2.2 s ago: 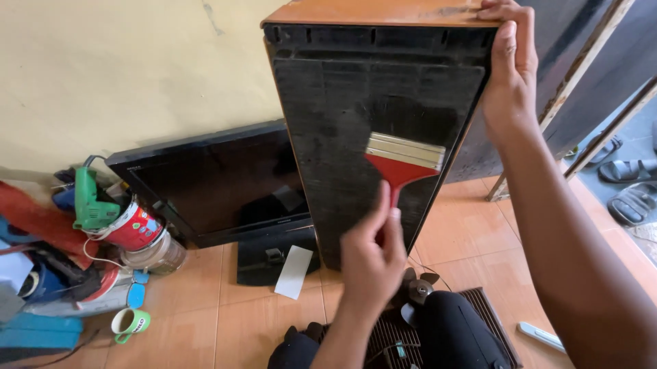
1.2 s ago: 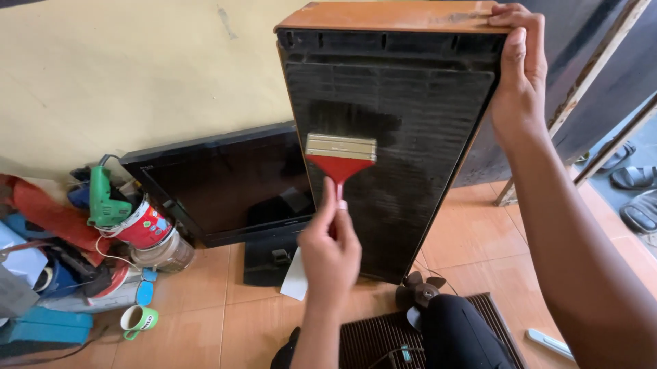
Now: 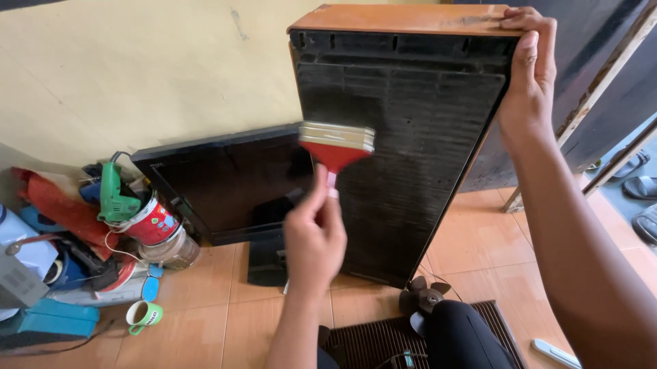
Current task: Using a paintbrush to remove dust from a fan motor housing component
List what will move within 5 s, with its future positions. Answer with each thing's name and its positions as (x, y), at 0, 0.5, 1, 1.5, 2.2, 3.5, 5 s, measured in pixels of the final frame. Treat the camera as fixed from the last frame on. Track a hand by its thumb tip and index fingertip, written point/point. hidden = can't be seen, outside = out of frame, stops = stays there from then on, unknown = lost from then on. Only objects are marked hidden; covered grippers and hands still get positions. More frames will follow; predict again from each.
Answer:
red-handled paintbrush: (335, 158) (389, 198) (442, 195) (431, 188) (423, 183) (407, 183) (371, 184)
left hand: (333, 199)/(324, 168) (393, 247)/(379, 207) (437, 242)/(428, 205) (436, 236)/(422, 194) (424, 226)/(414, 188) (414, 224)/(404, 191) (371, 223)/(362, 192)
right hand: (533, 42)/(507, 36) (520, 45)/(500, 37) (527, 43)/(505, 23) (517, 48)/(520, 8) (517, 44)/(498, 22) (503, 46)/(506, 10) (507, 41)/(514, 3)

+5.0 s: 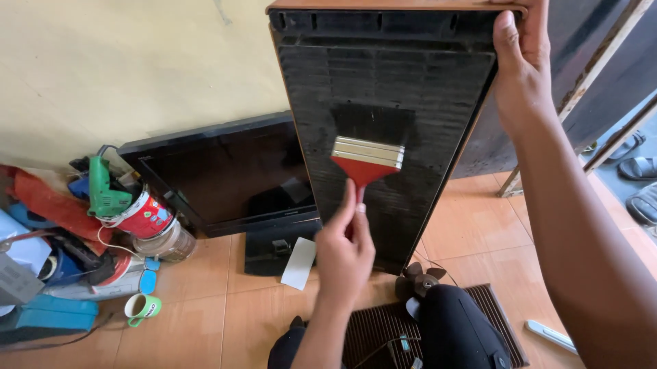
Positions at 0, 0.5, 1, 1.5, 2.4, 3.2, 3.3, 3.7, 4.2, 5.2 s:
red-handled paintbrush: (363, 173) (318, 159) (248, 189) (294, 161) (340, 181) (305, 162) (300, 159) (318, 214) (428, 176) (427, 210)
left hand: (364, 213)/(354, 181) (314, 194)/(308, 168) (266, 217)/(245, 200) (308, 197)/(290, 171) (346, 214)/(331, 187) (324, 230)/(323, 208) (319, 238)/(318, 202) (309, 295)/(314, 286) (458, 248)/(447, 231) (456, 282)/(441, 300)
right hand: (504, 19)/outside (507, 20)/outside (501, 26)/outside (514, 29)/(507, 21) (516, 30)/(505, 9) (523, 29)/(515, 7) (526, 26)/(525, 7) (549, 28)/(535, 27) (559, 34)/(541, 40) (549, 39)/(534, 56)

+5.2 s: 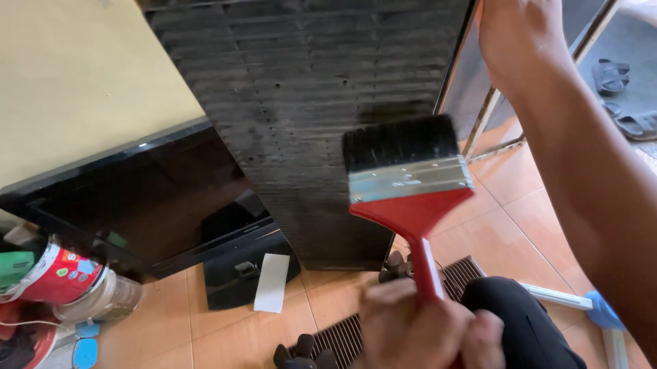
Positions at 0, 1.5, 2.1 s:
red-handled paintbrush: (414, 220) (427, 182) (354, 192)
left hand: (477, 315)/(463, 345) (482, 267)/(469, 283) (383, 266)/(378, 290)
right hand: outside/(488, 8) outside outside

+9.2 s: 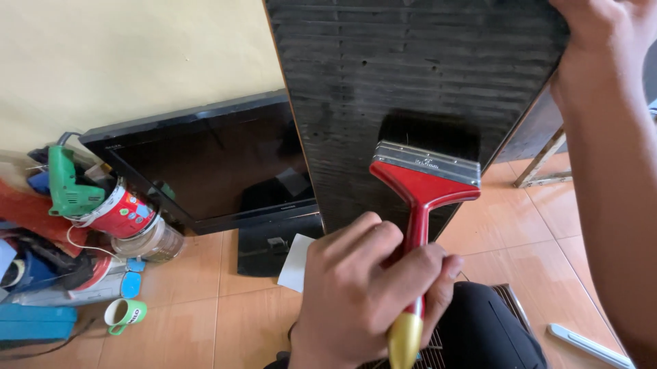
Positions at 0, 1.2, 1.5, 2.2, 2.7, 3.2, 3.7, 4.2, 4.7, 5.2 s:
red-handled paintbrush: (422, 195) (260, 162) (290, 157) (279, 159) (275, 155) (308, 167) (321, 214) (354, 218) (296, 185) (276, 165)
black and orange fan housing: (399, 103) (403, 103) (403, 103) (404, 101) (404, 101) (408, 104) (411, 100) (402, 117) (418, 95) (421, 92)
left hand: (445, 254)/(433, 260) (264, 203)/(271, 211) (300, 197)/(300, 204) (275, 200)/(283, 207) (267, 193)/(280, 196) (303, 212)/(312, 221) (305, 244)/(311, 238) (354, 265)/(359, 256) (283, 230)/(299, 226) (262, 199)/(287, 200)

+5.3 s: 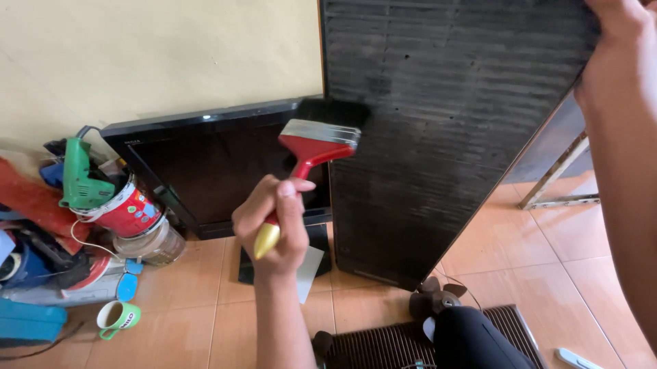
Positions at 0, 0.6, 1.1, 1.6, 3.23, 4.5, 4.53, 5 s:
red-handled paintbrush: (310, 155) (329, 160) (324, 154) (323, 154) (405, 194) (509, 196) (502, 192) (528, 198)
left hand: (294, 186)/(317, 190) (309, 192)/(328, 199) (297, 186)/(316, 189) (310, 193)/(325, 198) (399, 239)/(417, 242) (518, 250)/(522, 241) (514, 247)/(517, 227) (542, 262)/(537, 258)

